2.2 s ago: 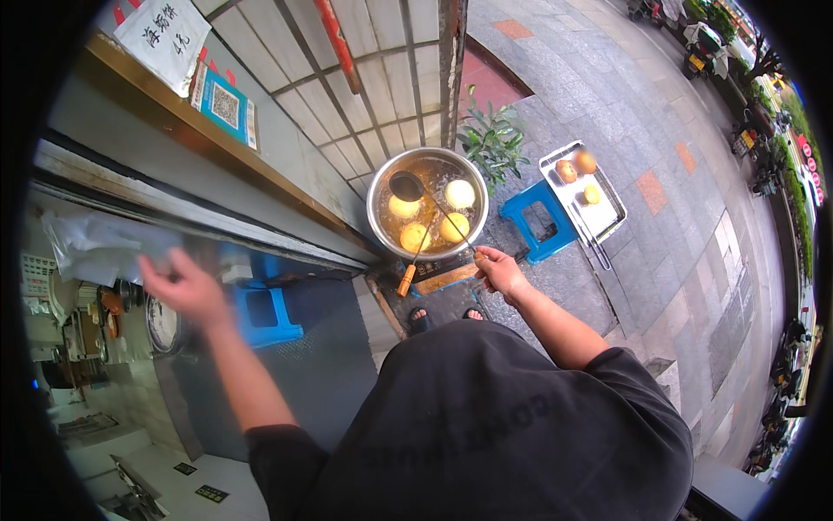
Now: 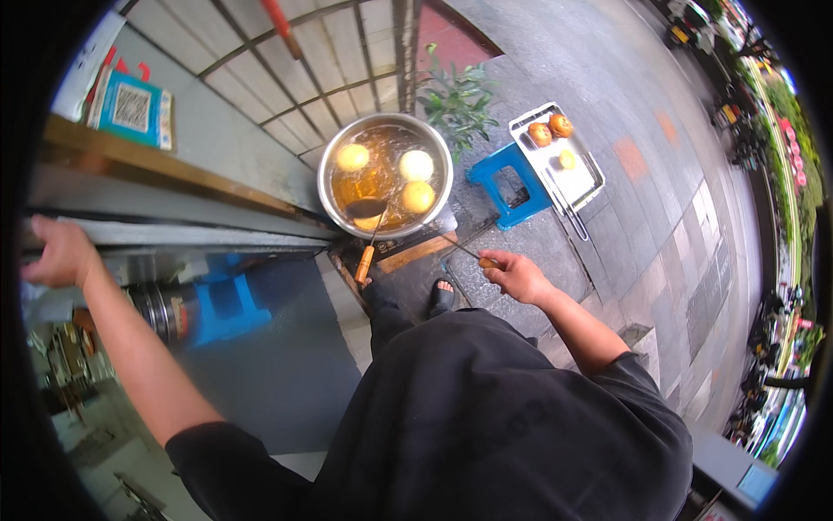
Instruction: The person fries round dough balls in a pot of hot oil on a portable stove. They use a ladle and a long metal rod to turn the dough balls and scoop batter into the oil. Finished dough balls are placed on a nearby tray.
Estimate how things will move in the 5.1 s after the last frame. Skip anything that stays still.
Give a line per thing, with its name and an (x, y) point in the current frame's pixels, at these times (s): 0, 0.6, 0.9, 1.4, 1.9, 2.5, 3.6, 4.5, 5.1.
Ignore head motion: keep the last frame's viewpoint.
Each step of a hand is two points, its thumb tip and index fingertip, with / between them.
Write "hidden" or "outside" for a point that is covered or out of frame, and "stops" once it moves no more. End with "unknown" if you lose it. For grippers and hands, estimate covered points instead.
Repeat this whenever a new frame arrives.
long metal ladle with wooden handle: (427, 228) (425, 174) (410, 196) (422, 175) (442, 164) (416, 199) (442, 189) (438, 181) (449, 171)
right hand: (488, 272)/(481, 255) (488, 249)/(486, 220) (475, 261)/(475, 247) (476, 261)/(476, 241) (480, 240)/(484, 225) (457, 273)/(458, 257) (490, 265)/(492, 251) (492, 250)/(494, 236) (489, 234)/(492, 221)

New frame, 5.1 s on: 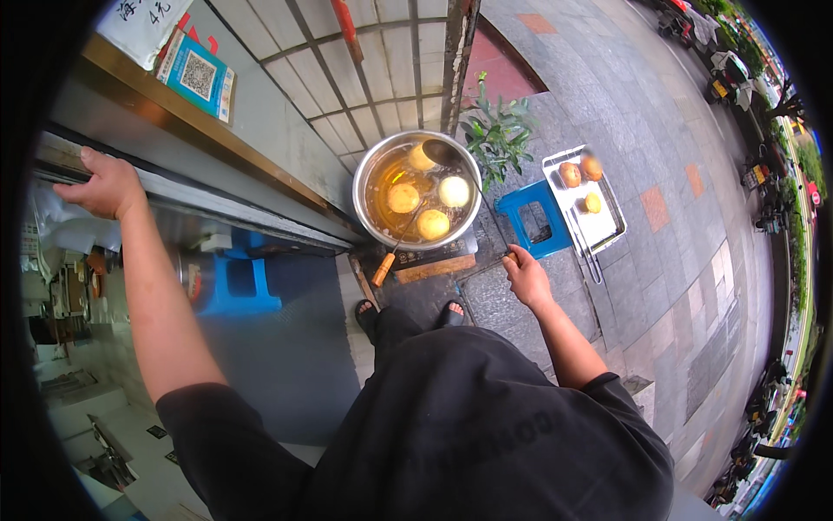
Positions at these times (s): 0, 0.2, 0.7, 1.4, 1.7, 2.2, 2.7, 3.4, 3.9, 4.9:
long metal ladle with wooden handle: (478, 195) (460, 211) (442, 198) (445, 231) (449, 246) (448, 236) (464, 213) (478, 233) (477, 238) (478, 251)
left hand: (92, 143)/(63, 191) (91, 146)/(63, 194) (92, 146)/(63, 192) (101, 137)/(73, 169) (106, 130)/(76, 160) (103, 134)/(76, 166) (103, 134)/(83, 180) stops
right hand: (506, 261)/(511, 249) (498, 277)/(502, 265) (487, 268)/(491, 252) (470, 304)/(473, 291) (470, 318)/(475, 304) (477, 309)/(480, 293) (499, 283)/(501, 269) (526, 292)/(528, 275) (530, 284)/(530, 268) (534, 305)/(535, 288)

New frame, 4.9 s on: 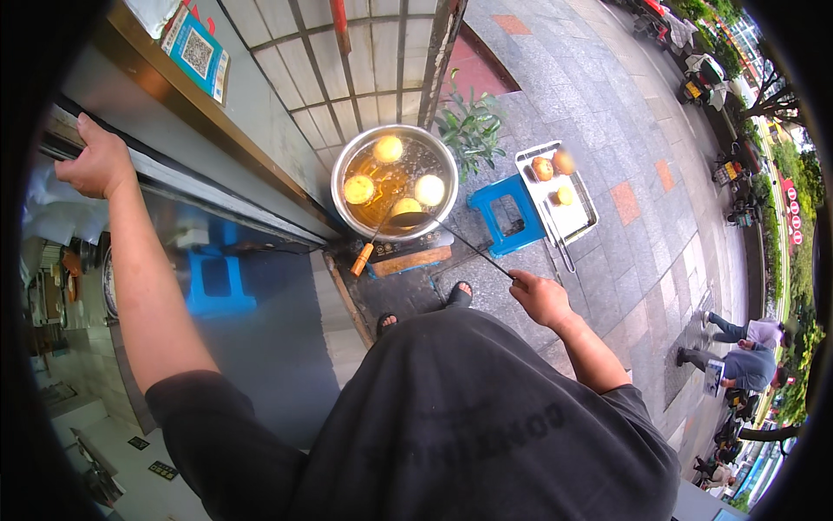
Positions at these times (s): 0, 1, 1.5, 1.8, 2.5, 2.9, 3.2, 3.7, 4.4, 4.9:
long metal ladle with wooden handle: (457, 238) (449, 209) (452, 218) (461, 221) (448, 205) (404, 195) (398, 179) (428, 185) (474, 196) (466, 210)
left hand: (90, 113)/(65, 164) (88, 130)/(67, 169) unknown
right hand: (514, 289)/(513, 273) (481, 270)/(483, 256) (467, 277)/(468, 261) (472, 280)/(473, 265) (481, 274)/(483, 262) (445, 251)/(447, 239) (438, 232)/(438, 223) (466, 233)/(465, 222) (497, 267)/(500, 254) (488, 274)/(489, 263)

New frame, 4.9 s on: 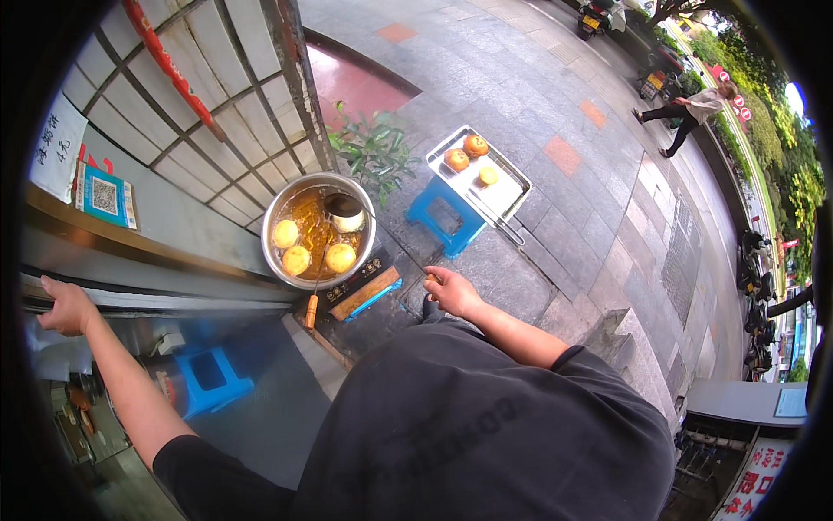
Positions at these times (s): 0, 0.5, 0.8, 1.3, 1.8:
long metal ladle with wooden handle: (384, 232) (366, 211) (368, 208) (375, 218) (379, 220)
right hand: (425, 283)/(426, 271) (410, 253)/(414, 238) (408, 251)/(412, 239) (420, 258)/(421, 248) (418, 259)/(419, 250)

